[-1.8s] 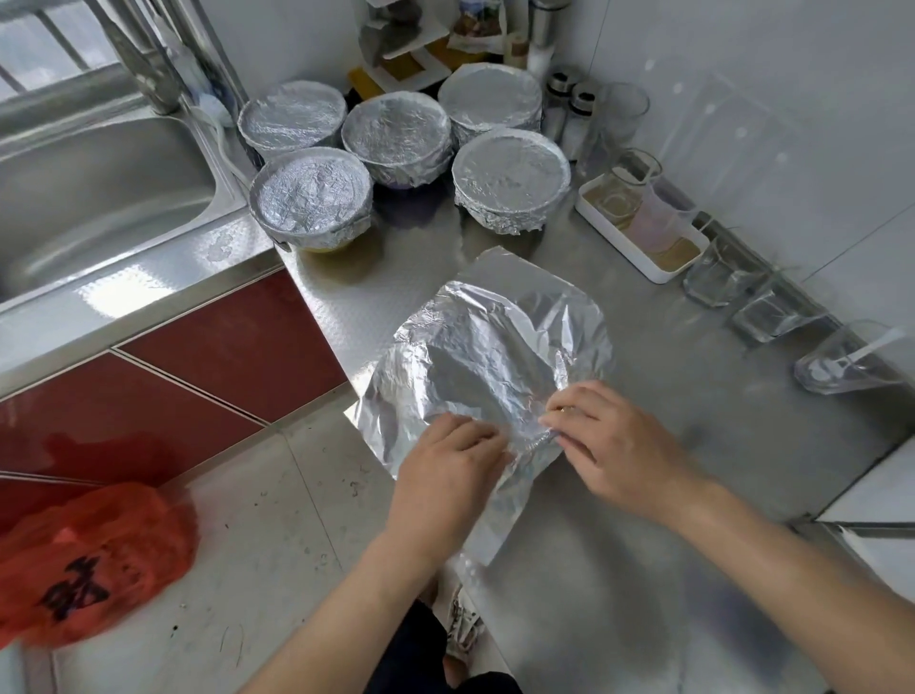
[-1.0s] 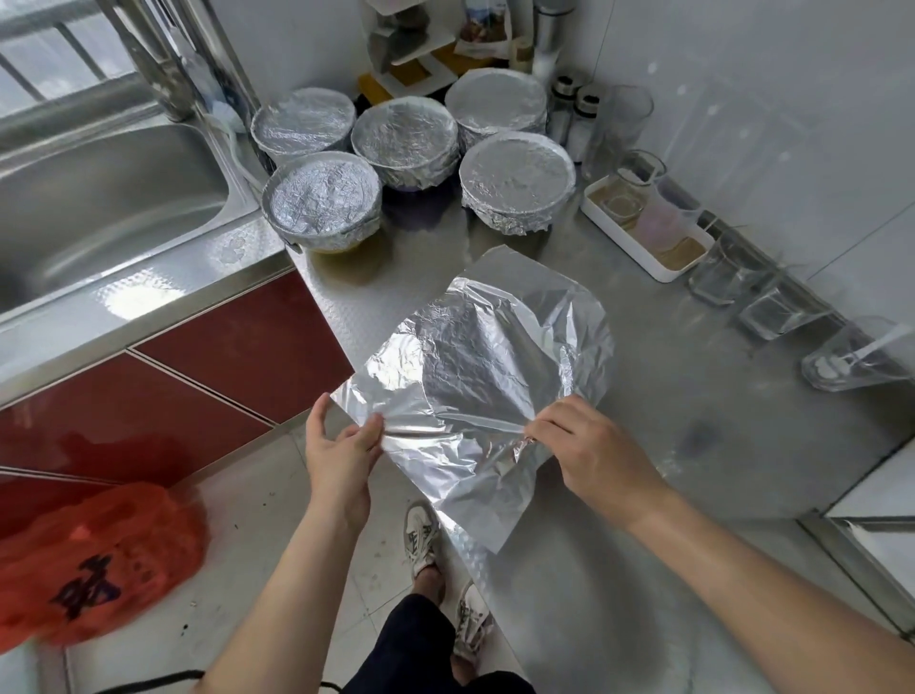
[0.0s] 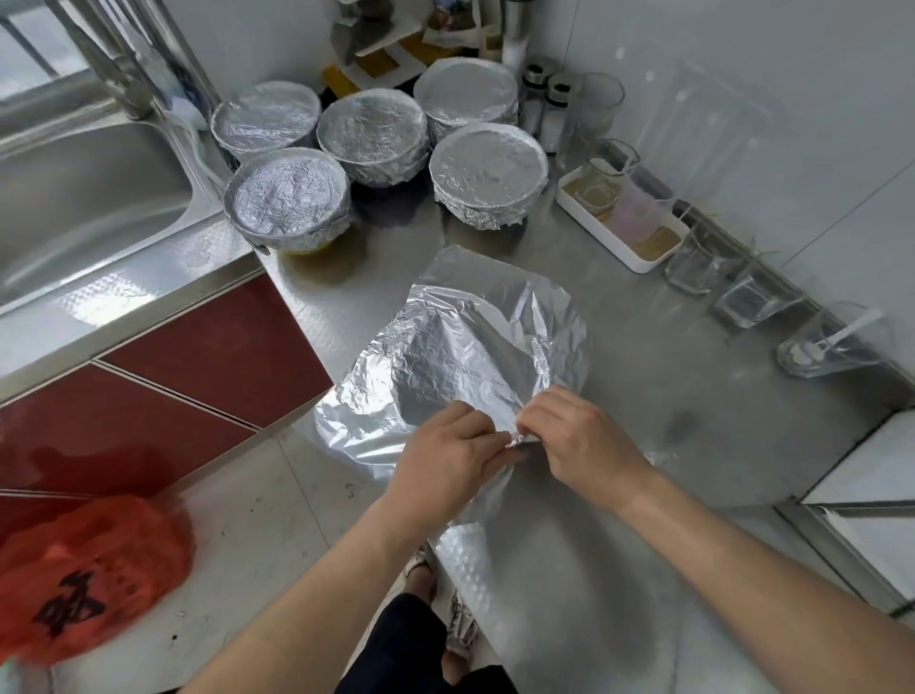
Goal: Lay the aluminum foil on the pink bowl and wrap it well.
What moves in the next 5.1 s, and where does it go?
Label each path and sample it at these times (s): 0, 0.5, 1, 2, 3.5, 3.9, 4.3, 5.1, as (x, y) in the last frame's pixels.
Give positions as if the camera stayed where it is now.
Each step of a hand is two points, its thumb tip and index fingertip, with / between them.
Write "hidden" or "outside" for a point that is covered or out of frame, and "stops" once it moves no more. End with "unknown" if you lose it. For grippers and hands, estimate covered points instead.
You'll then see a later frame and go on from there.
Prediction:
aluminum foil sheet: (457, 369) (454, 369) (444, 375) (446, 374) (432, 377) (437, 381) (438, 381) (449, 386)
left hand: (520, 438)/(504, 439) (489, 438)/(482, 433) (495, 455)/(481, 447) (482, 448)/(478, 440) (498, 434)/(489, 445) (462, 453)/(464, 447) (453, 456)/(457, 443) (481, 445)/(484, 425)
right hand: (546, 427)/(527, 434) (507, 445)/(510, 434) (532, 431)/(521, 428) (517, 442)/(497, 430) (522, 420)/(510, 425) (490, 457)/(485, 448) (518, 437)/(499, 436) (530, 409)/(528, 426)

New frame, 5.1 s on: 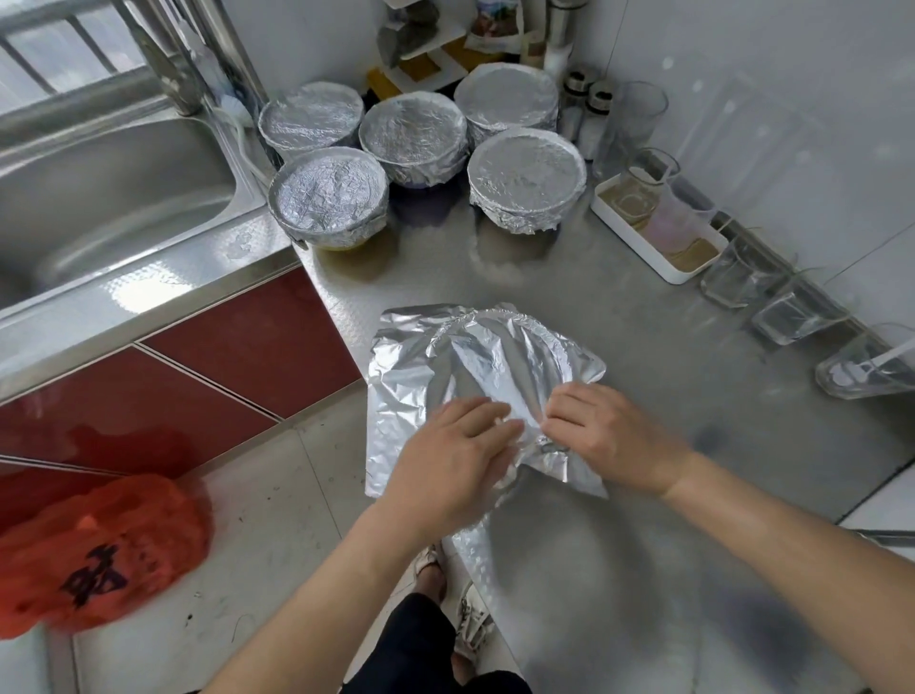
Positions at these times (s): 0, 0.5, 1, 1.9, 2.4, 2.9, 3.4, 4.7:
left hand: (511, 447)/(514, 427) (486, 460)/(487, 441) (494, 446)/(491, 447) (517, 440)/(513, 445) (479, 394)/(471, 354) (474, 443)/(478, 427) (493, 438)/(487, 439) (493, 453)/(488, 444)
right hand: (561, 414)/(558, 431) (522, 450)/(516, 437) (550, 433)/(538, 443) (544, 430)/(539, 434) (483, 396)/(495, 342) (489, 448)/(490, 428) (521, 428)/(515, 437) (526, 456)/(518, 441)

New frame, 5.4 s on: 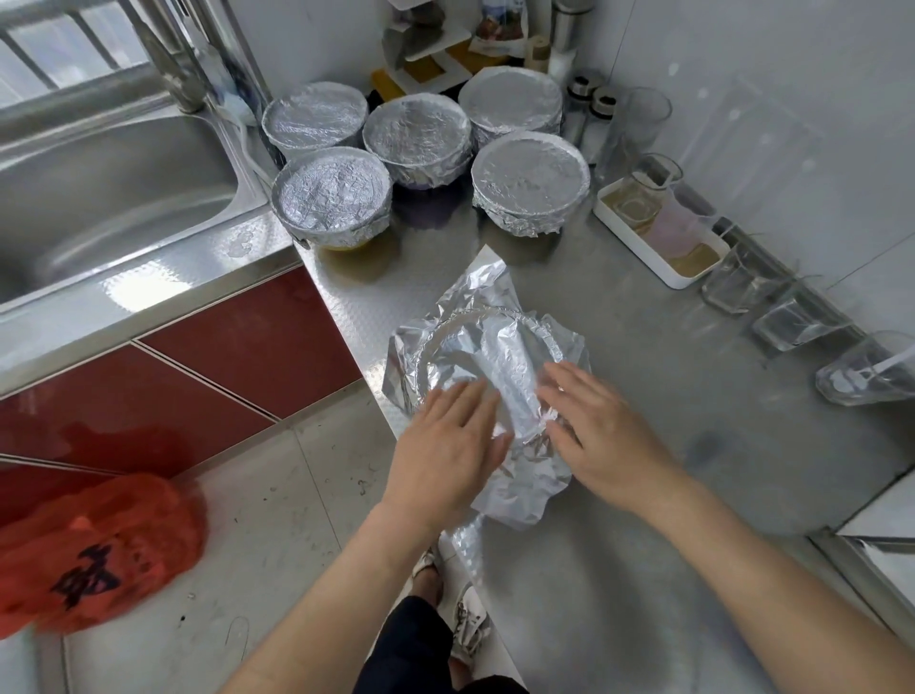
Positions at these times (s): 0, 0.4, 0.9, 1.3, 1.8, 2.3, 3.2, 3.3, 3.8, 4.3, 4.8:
aluminum foil sheet: (490, 381) (488, 379) (486, 370) (477, 376) (485, 376) (473, 374) (480, 375) (480, 375) (460, 366) (450, 361) (451, 359)
foil-covered pink bowl: (492, 382) (490, 382) (488, 374) (480, 376) (486, 376) (480, 378) (480, 375) (478, 376) (464, 369) (453, 363) (454, 362)
left hand: (509, 432)/(490, 397) (487, 440)/(469, 410) (451, 421)/(459, 412) (433, 398)/(444, 367) (509, 450)/(505, 442) (550, 418)/(546, 401) (445, 351)/(444, 310) (454, 348)/(449, 310) (535, 407)/(526, 361) (513, 402)/(514, 365) (514, 402)/(516, 365)
right hand: (546, 417)/(536, 384) (499, 420)/(516, 390) (457, 424)/(445, 391) (461, 367)/(459, 332) (559, 366)/(564, 378) (573, 371)/(557, 340) (546, 405)/(538, 387) (554, 408)/(550, 394) (555, 361)/(532, 316) (527, 369)/(510, 370) (532, 323)/(515, 316)

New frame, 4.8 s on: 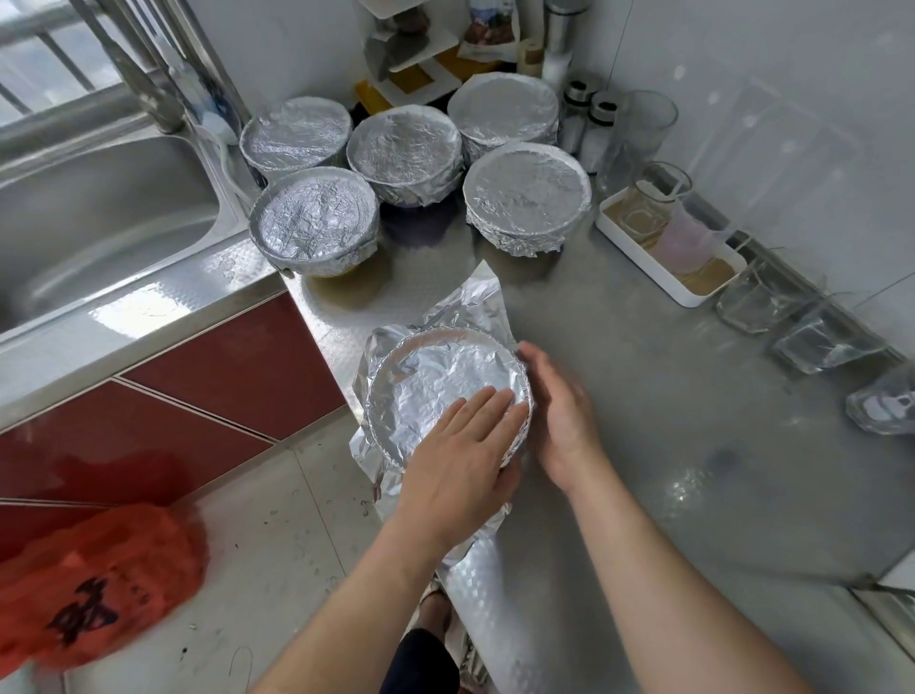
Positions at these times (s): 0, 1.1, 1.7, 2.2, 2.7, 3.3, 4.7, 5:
aluminum foil sheet: (445, 399) (455, 406) (454, 394) (461, 393) (452, 389) (452, 388) (466, 421) (466, 423)
foil-covered pink bowl: (449, 402) (455, 406) (454, 396) (461, 396) (458, 394) (457, 392) (466, 424) (466, 428)
left hand: (515, 448)/(516, 404) (424, 376)/(409, 340) (501, 459)/(505, 453) (459, 470)/(471, 466) (511, 426)/(502, 390) (523, 437)/(517, 407) (421, 393)/(417, 348) (482, 440)/(446, 382)
right hand: (533, 356)/(513, 348) (531, 368)/(512, 376) (533, 373)/(529, 376) (548, 409)/(536, 398) (553, 337)/(554, 306) (543, 361)/(526, 355) (543, 399)/(518, 394) (534, 366)/(563, 355)

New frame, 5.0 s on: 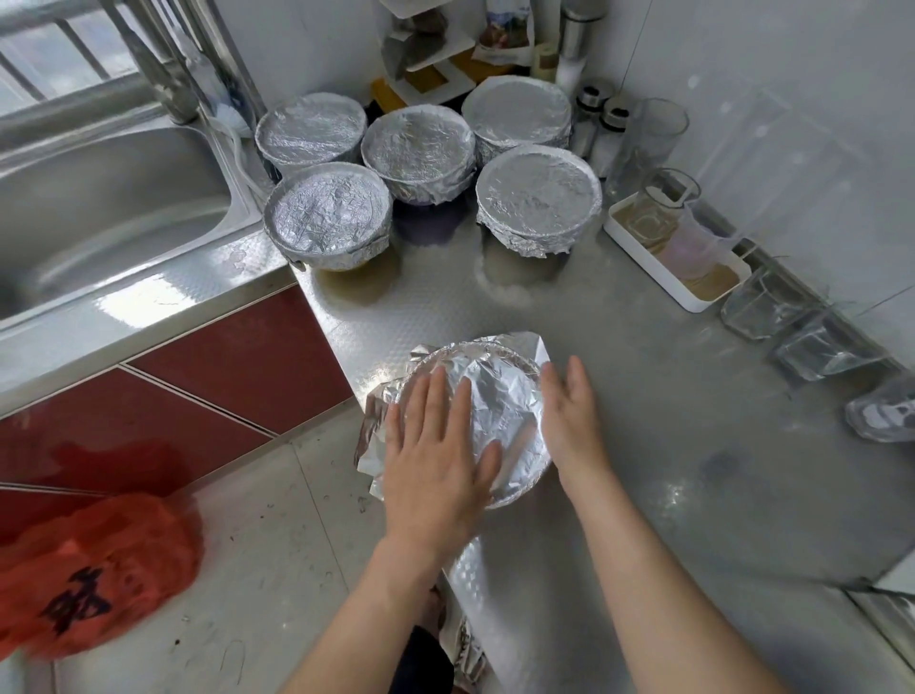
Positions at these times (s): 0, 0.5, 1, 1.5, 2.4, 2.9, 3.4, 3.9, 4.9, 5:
left hand: (491, 435)/(457, 377) (456, 429)/(425, 369) (460, 427)/(436, 382) (446, 412)/(444, 366) (449, 520)/(491, 468) (396, 420)/(374, 387) (385, 424)/(387, 380) (399, 395)/(418, 356) (423, 429)/(387, 388) (408, 430)/(385, 386)
right hand: (544, 364)/(572, 355) (545, 405)/(567, 395) (534, 366)/(530, 356) (551, 403)/(541, 387) (540, 420)/(530, 419) (531, 380)/(511, 386) (549, 411)/(531, 400) (541, 387)/(528, 373) (519, 347)/(523, 379) (513, 349)/(517, 371)

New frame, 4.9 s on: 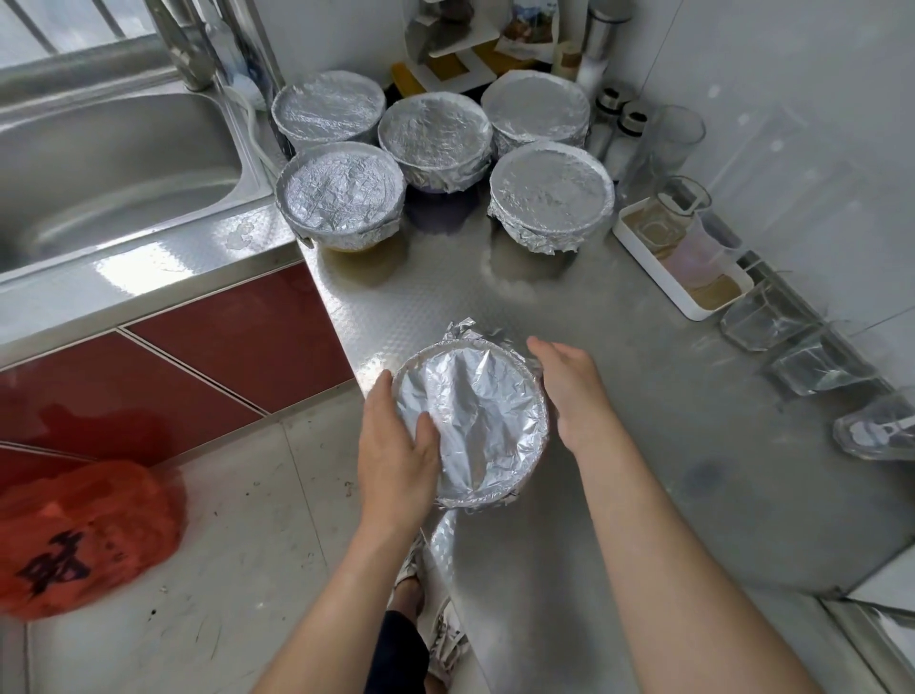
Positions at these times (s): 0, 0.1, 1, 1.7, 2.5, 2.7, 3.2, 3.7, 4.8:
aluminum foil sheet: (470, 419) (471, 419) (473, 432) (480, 428) (479, 425) (487, 429) (483, 430) (480, 419) (453, 365)
foil-covered pink bowl: (470, 422) (471, 422) (473, 432) (480, 429) (479, 426) (487, 430) (483, 432) (480, 420) (453, 366)
left hand: (421, 412)/(388, 369) (406, 412)/(386, 367) (507, 337)/(505, 335) (475, 345)/(471, 316) (409, 370)/(421, 347) (429, 356)/(446, 338) (404, 389)/(428, 404) (401, 371)/(393, 355) (377, 338)/(409, 335)
right hand: (522, 339)/(523, 371) (516, 340)/(517, 363) (515, 362)/(519, 372) (506, 351)/(527, 339) (497, 344)/(482, 338) (520, 340)/(520, 330) (528, 352)/(506, 378) (548, 354)/(534, 351) (524, 323)/(510, 362)

